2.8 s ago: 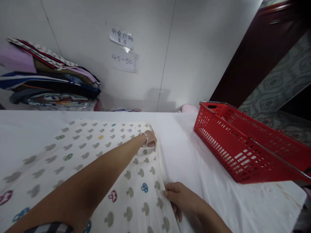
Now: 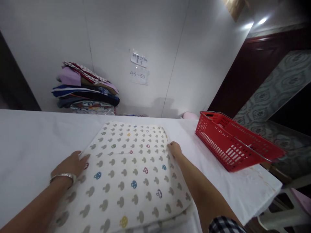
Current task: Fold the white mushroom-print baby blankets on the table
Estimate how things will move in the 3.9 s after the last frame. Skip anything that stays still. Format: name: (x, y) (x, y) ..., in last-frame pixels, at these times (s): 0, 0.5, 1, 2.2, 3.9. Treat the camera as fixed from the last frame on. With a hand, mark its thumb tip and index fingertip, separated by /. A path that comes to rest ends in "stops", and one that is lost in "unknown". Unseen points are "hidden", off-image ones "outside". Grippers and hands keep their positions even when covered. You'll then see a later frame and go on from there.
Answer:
white mushroom-print baby blanket: (131, 161) (127, 165) (131, 176) stops
right hand: (169, 145)/(170, 145) (181, 185)/(181, 172) (188, 195)/(187, 184) (162, 232)/(153, 229) unknown

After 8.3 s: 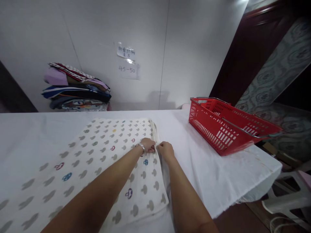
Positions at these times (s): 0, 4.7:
left hand: (157, 144)/(154, 146) (157, 136)/(155, 135)

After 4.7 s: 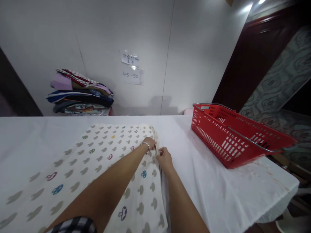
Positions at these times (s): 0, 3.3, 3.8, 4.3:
right hand: (160, 157)/(159, 152) (158, 157)/(162, 143) (159, 157)/(164, 141) (159, 157)/(163, 141)

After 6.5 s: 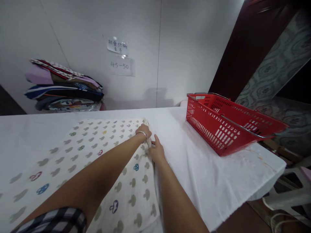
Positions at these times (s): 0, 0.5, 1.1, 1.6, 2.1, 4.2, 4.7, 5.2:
white mushroom-print baby blanket: (94, 155) (93, 156) (93, 155) (93, 155) (95, 155) (96, 156) (82, 162) (77, 168)
right hand: (151, 150)/(155, 135) (151, 150)/(155, 135) (151, 150)/(155, 135) (151, 150)/(155, 135) (152, 149)/(156, 135) (138, 129)/(147, 123) (142, 176)/(153, 158) (154, 181)/(161, 164)

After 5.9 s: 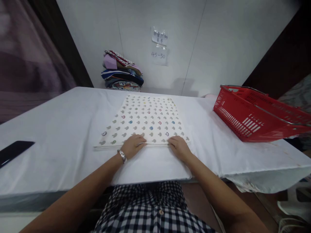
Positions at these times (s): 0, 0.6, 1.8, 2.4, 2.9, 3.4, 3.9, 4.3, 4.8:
left hand: (145, 143)/(146, 142) (142, 145)/(145, 145) (103, 147)/(109, 145) (90, 148)/(94, 146) (91, 151)/(100, 146) (99, 146)/(103, 145) (126, 145)/(129, 143) (128, 143)/(130, 142) (118, 145)/(121, 142)
right hand: (170, 144)/(166, 142) (168, 145)/(164, 143) (149, 147)/(145, 146) (143, 148)/(138, 149) (140, 150)/(136, 149) (162, 150)/(157, 148) (190, 141)/(185, 138) (188, 141)/(183, 139) (188, 143)/(184, 141)

